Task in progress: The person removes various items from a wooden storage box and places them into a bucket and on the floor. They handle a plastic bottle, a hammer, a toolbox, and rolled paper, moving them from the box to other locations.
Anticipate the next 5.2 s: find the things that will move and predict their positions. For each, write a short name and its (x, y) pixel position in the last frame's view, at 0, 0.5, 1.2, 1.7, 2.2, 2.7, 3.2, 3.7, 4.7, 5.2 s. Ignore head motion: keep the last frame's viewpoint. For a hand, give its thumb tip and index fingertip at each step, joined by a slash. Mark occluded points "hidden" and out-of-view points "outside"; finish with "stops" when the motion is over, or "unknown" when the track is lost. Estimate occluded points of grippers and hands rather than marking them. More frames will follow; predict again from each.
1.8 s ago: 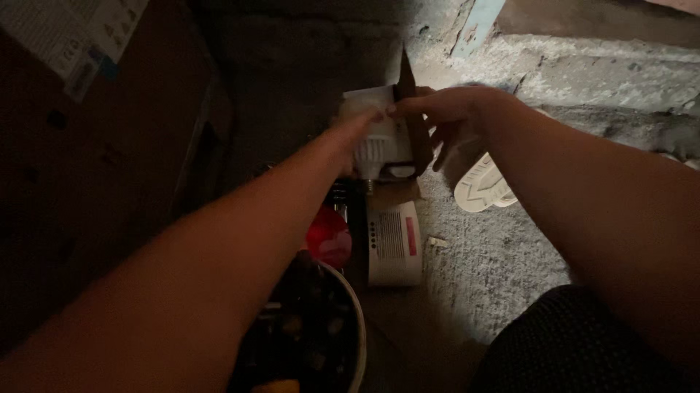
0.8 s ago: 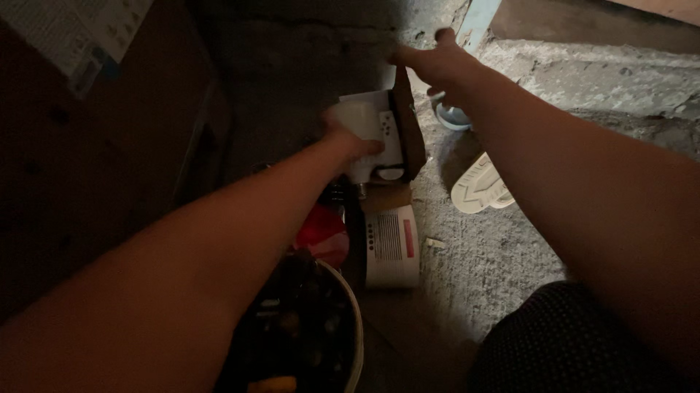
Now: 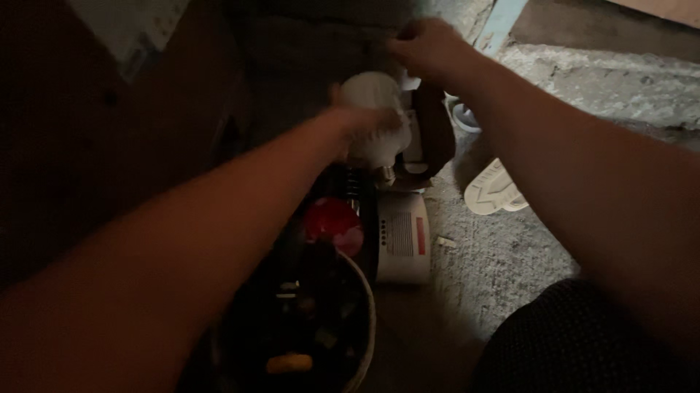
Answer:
large white LED bulb: (374, 118) (396, 58) (409, 127) (412, 154) (416, 149) (404, 150) (401, 147) (399, 158) (385, 147) (385, 169)
left hand: (400, 122)/(330, 86) (403, 79)/(320, 7) (376, 58)/outside (362, 123)/(371, 108) (370, 123)/(370, 102) (382, 127)/(380, 111) (379, 134)/(376, 110) (370, 142)/(372, 118) (378, 138)/(377, 117) (270, 100)/(261, 86)
right hand: (387, 46)/(400, 45) (369, 48)/(408, 4) (368, 157)/(398, 75) (370, 193)/(387, 108) (390, 197)/(413, 118) (380, 197)/(396, 119) (375, 204)/(394, 117) (383, 205)/(379, 121) (375, 202)/(385, 105) (360, 200)/(371, 118)

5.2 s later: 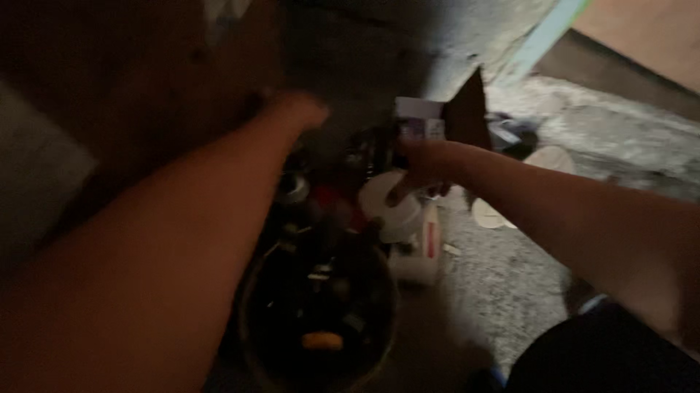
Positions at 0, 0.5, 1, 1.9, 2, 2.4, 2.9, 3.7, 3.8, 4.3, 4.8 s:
large white LED bulb: (392, 204) (391, 205) (410, 182) stops
dark folded sandpaper sheet: hidden hidden hidden hidden hidden (53, 84) (53, 84) (53, 84) (53, 84) (53, 84) (95, 81)
small blue and clear packet: hidden hidden hidden hidden hidden (131, 169) (131, 169) (131, 169) (131, 169) (131, 169) (152, 156)
left hand: (310, 125)/(301, 114) (319, 154)/(306, 139) (337, 157)/(319, 136) (371, 108)/(359, 87) (382, 97)/(372, 75) outside unknown
right hand: (391, 204)/(397, 142) (390, 203)/(397, 150) (389, 202)/(394, 146) (384, 136)/(392, 110) (382, 115)/(391, 93) (391, 5)/(404, 5) outside unknown

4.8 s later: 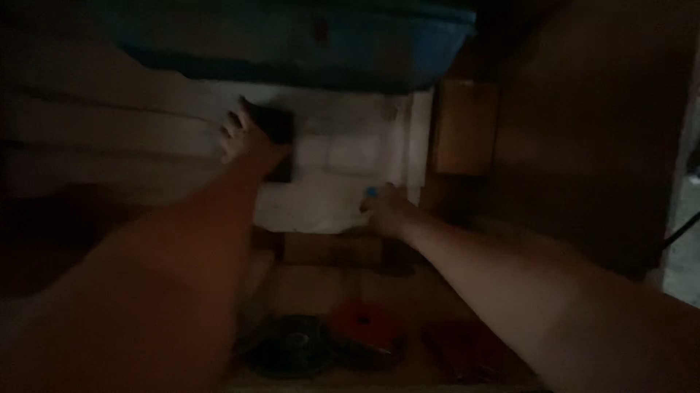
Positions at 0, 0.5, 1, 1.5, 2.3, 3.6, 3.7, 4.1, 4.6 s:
dark folded sandpaper sheet: (270, 139) (281, 145) (389, 144) outside outside outside outside outside outside
small blue and clear packet: (373, 194) (373, 193) (441, 123) outside outside hidden hidden hidden hidden
left hand: (298, 147)/(235, 100) (285, 137)/(263, 141) (393, 109)/(378, 112) unknown
right hand: (371, 221)/(365, 208) (367, 198)/(369, 192) (483, 150)/(493, 116) outside outside outside outside outside outside

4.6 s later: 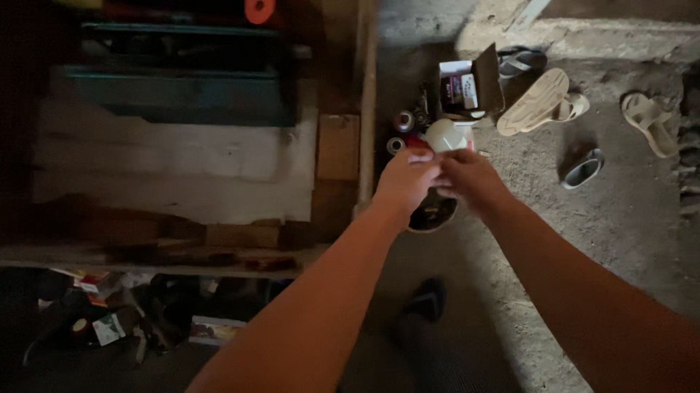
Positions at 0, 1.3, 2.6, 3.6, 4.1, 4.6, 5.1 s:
left hand: (438, 164)/(432, 152) (182, 137)/(193, 133) (246, 139)/(255, 136) (250, 119)/(256, 114) (253, 124)/(257, 119) (227, 122)/(235, 118) (268, 142)/(278, 136)
right hand: (443, 158)/(436, 160) (270, 147)/(278, 151) (307, 114)/(309, 119) (315, 58)/(314, 63) (299, 67)/(297, 71) (268, 92)/(262, 98) (298, 121)/(289, 126)

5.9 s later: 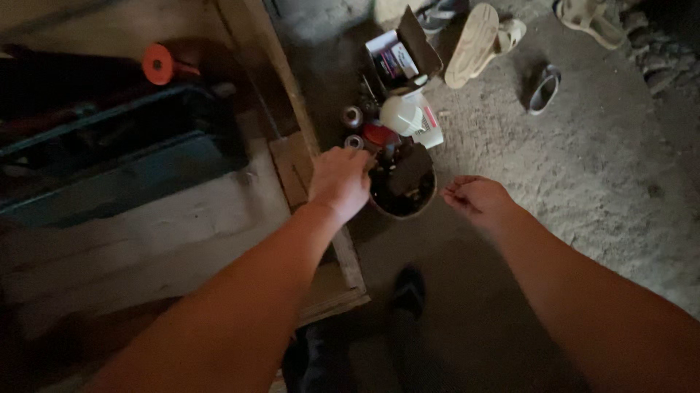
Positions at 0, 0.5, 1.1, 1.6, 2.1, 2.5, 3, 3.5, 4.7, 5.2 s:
chisel with orange guard handle: (161, 64) (161, 64) (161, 64) (161, 64) (161, 64) (161, 64) (161, 64) (166, 73) (169, 69) (126, 101)
left hand: (362, 176)/(363, 163) (370, 174)/(360, 172) (376, 171)/(364, 168) (360, 157)/(361, 150) (155, 151)/(159, 140) (2, 140)/(11, 134) outside (14, 128)/(24, 122) (38, 125)/(49, 119) (58, 108)/(90, 117)
right hand: (460, 191)/(455, 182) (454, 197)/(448, 192) (456, 191)/(451, 190) (393, 147)/(383, 148) (202, 109)/(191, 101) (113, 97)/(108, 91) (141, 77)/(147, 81) (151, 74)/(165, 78) (155, 71)/(157, 68) (107, 96)/(109, 98)

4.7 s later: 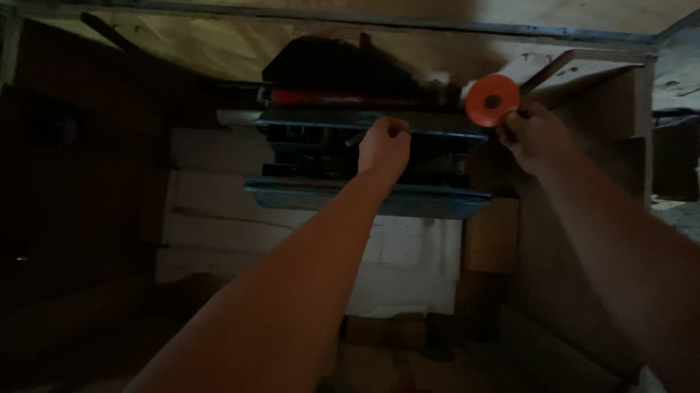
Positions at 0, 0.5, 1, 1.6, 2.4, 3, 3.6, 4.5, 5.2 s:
chisel with orange guard handle: (492, 102) (469, 131) (434, 156) (356, 182) (264, 193) (270, 195) (298, 189) (625, 386) outside
red claw hammer: (355, 97) (355, 97) (355, 97) (355, 97) (336, 103) (333, 99) (346, 97) outside outside
left hand: (404, 133)/(404, 124) (424, 120)/(428, 133) (431, 123)/(450, 134) (350, 168)/(356, 156) (241, 192)/(245, 173) (247, 196)/(250, 176) (282, 189)/(279, 168) outside unknown
right hand: (511, 111)/(504, 105) (497, 137)/(492, 136) (464, 164)/(465, 161) (402, 103)/(399, 100) (292, 120)/(295, 96) (298, 116)/(289, 83) (308, 106)/(292, 65) unknown

